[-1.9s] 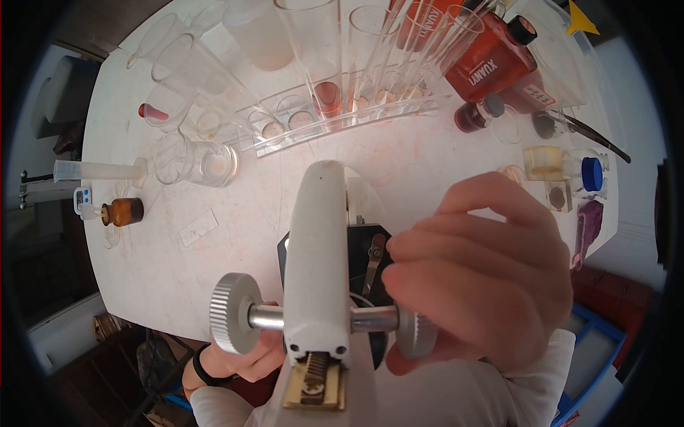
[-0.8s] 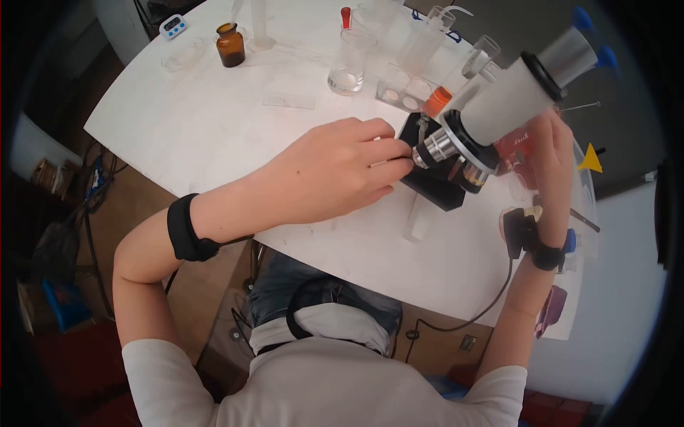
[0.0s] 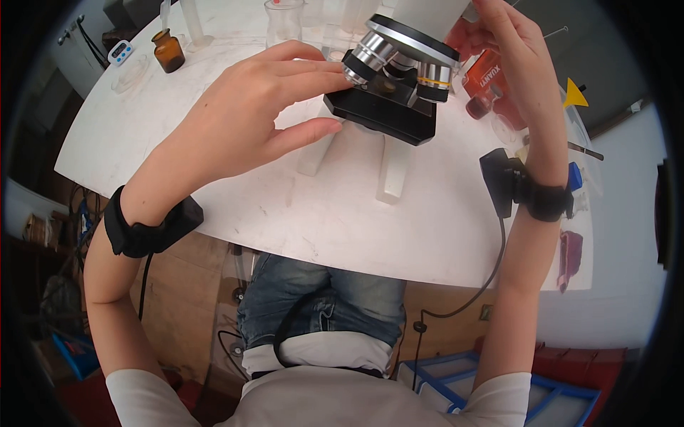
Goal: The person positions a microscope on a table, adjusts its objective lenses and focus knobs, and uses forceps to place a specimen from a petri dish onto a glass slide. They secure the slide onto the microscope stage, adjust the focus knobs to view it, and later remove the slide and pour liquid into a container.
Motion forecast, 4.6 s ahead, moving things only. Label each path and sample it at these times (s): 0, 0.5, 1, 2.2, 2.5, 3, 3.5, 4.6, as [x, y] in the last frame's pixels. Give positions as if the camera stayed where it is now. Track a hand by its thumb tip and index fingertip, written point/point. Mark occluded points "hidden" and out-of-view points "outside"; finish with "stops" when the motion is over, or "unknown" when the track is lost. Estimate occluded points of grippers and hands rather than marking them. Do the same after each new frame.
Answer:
glass specimen slide: [387, 91] [387, 91] [387, 91] [387, 91] [387, 91] [390, 95] [397, 121] [477, 179]
left hand: [327, 123]/[345, 84] [327, 128]/[357, 83] [337, 121]/[370, 80] [314, 102]/[313, 77] [318, 113]/[323, 77] [312, 127]/[352, 87] [310, 135]/[358, 107] [410, 80]/[417, 41]
right hand: outside/[456, 13] outside/[457, 15] [444, 102]/[452, 114] [446, 130]/[452, 122] [449, 130]/[457, 123] [457, 127]/[463, 121] [441, 155]/[446, 132] [503, 202]/[506, 201]

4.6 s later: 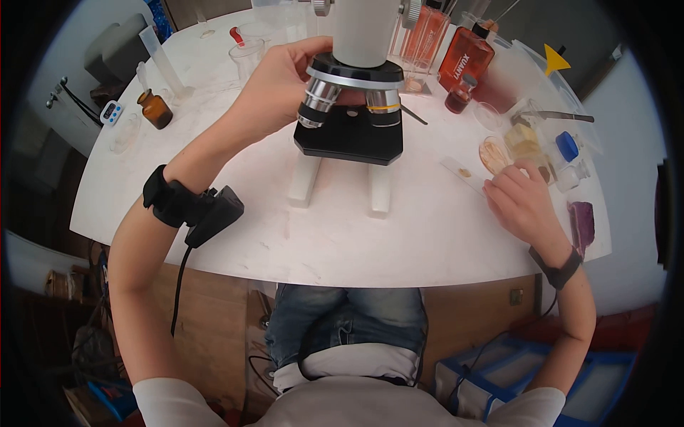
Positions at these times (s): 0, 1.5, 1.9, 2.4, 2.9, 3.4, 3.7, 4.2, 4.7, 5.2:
white microscope: [354, 91] [177, 68] [183, 57] stops
glass specimen slide: [464, 173] [466, 154] [471, 152] [467, 151] [462, 153] [467, 160] [470, 162] [478, 166] stops
blank clear glass slide: hidden hidden [203, 135] [203, 135] [203, 135] [206, 141] [191, 138] [178, 72] [188, 68] [195, 61]
left hand: [360, 101]/[362, 57] [167, 65]/[182, 60] [175, 55]/[188, 51] [160, 73]/[167, 65] [186, 153]/[186, 141] [189, 159]/[187, 157] [170, 151]/[166, 150] [163, 103]/[173, 81] [188, 100]/[181, 78] [194, 98]/[187, 72]
right hand: [492, 191]/[495, 189] [492, 166]/[493, 163] [494, 161]/[494, 157] [494, 161]/[492, 154] [491, 166]/[489, 158] [494, 171]/[494, 165] [500, 174]/[500, 167] [508, 181]/[508, 174] stops

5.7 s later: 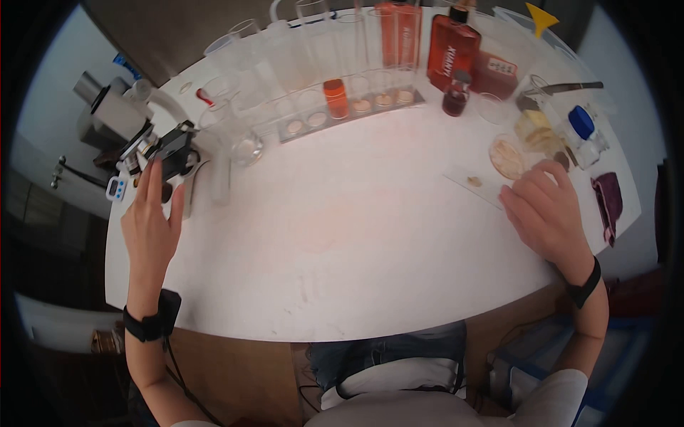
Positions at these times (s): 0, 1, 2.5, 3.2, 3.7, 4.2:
glass specimen slide: [474, 183] [469, 160] [441, 141] [441, 137] hidden hidden
metal forceps: [564, 88] [564, 88] [541, 106] [495, 157] stops
left hand: [177, 186]/[159, 160] [440, 149]/[452, 171] [412, 139]/[424, 154] [413, 137]/[428, 150] unknown
right hand: [510, 197]/[515, 194] [562, 143]/[564, 126] [574, 132]/[573, 117] [540, 175]/[539, 165] stops

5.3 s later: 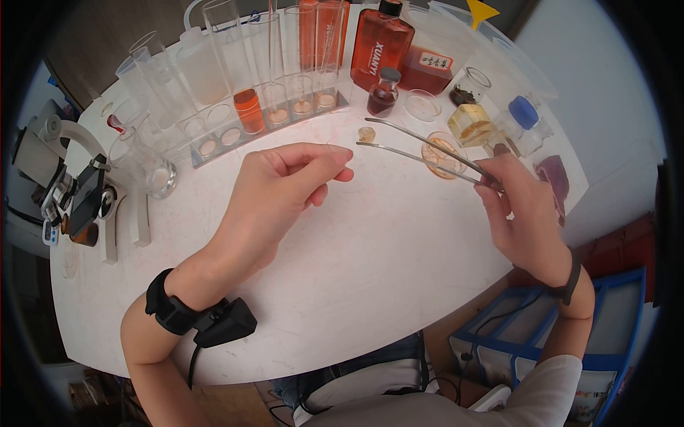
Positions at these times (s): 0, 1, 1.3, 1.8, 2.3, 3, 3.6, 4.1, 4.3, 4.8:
glass specimen slide: [366, 137] [354, 130] [355, 131] [407, 139] [432, 142] [401, 132] [361, 138] [378, 142] [379, 146] [399, 177]
metal forceps: [436, 153] [427, 162] [433, 158] [471, 168] [485, 184] [526, 166] [508, 75] [504, 81] [513, 81] [513, 81]
left hand: [339, 154]/[352, 160] [345, 161]/[351, 167] [349, 164]/[354, 170] [402, 162]/[398, 174] [433, 161]/[427, 167] [404, 150]/[396, 159] [345, 156]/[349, 166] [364, 163]/[361, 174] [366, 169]/[363, 180] [374, 200]/[373, 208]
right hand: [481, 189]/[480, 170] [485, 197]/[480, 170] [491, 196]/[484, 169] [519, 205]/[516, 179] [520, 215]/[519, 194] [547, 191]/[549, 177] [532, 70]/[526, 67] [529, 89]/[514, 74] [529, 85]/[518, 70] [445, 148]/[446, 164]

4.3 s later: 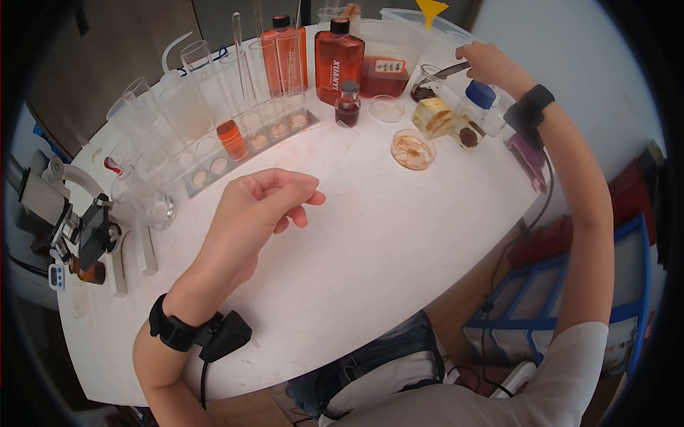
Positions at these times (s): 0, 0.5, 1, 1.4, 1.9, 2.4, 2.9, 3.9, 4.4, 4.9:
glass specimen slide: [326, 158] [350, 182] [473, 160] [457, 125] [163, 209] [118, 255] [111, 228] [112, 236] [107, 228] hidden
left hand: [311, 180]/[312, 190] [324, 205]/[326, 213] [295, 248]/[306, 230] [263, 263]/[267, 240] [143, 275]/[129, 239] [101, 280]/[98, 266] [95, 253]/[89, 242] [101, 270]/[91, 245] [105, 265]/[88, 241] [106, 275]/[97, 251]
right hand: [474, 68]/[461, 56] [381, 147]/[389, 161] [491, 152]/[494, 168] [480, 122]/[481, 141] [161, 192]/[173, 210] [115, 238]/[124, 252] [126, 235]/[128, 239] [111, 236]/[123, 250] [113, 217]/[118, 227] [380, 86]/[380, 81]

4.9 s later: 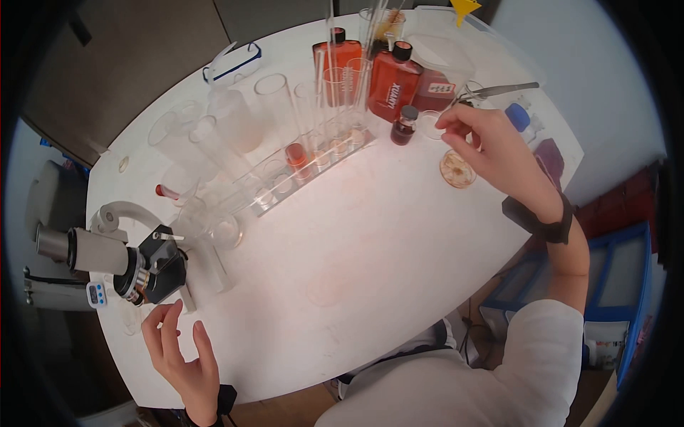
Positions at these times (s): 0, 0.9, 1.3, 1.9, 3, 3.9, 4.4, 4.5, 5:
petri dish with specimen slices: [457, 169] [413, 184] [427, 156] [425, 158] [425, 158] [425, 158] [425, 158] hidden hidden
large test tube with red liquid: [285, 123] [285, 123] [285, 123] [285, 123] [272, 114] [199, 215] [189, 253] [190, 257] [215, 267]
labeled plastic tub of red liquid: [438, 77] [438, 77] [438, 77] [438, 77] [433, 73] [490, 53] [371, 212] [349, 223] [315, 243]
left hand: [189, 322]/[175, 303] [315, 238]/[314, 211] [251, 249]/[247, 225] [234, 153]/[210, 106] [275, 97]/[247, 85] [181, 219]/[152, 177] [193, 265]/[167, 214] [200, 270]/[173, 220] [226, 298]/[212, 249]
right hand: [447, 142]/[447, 134] [432, 200]/[411, 160] [434, 169]/[433, 132] [474, 31]/[486, 40] [464, 61]/[463, 68] [538, 35]/[529, 37] [442, 172]/[429, 179] [417, 180]/[406, 188] [370, 199]/[357, 201]

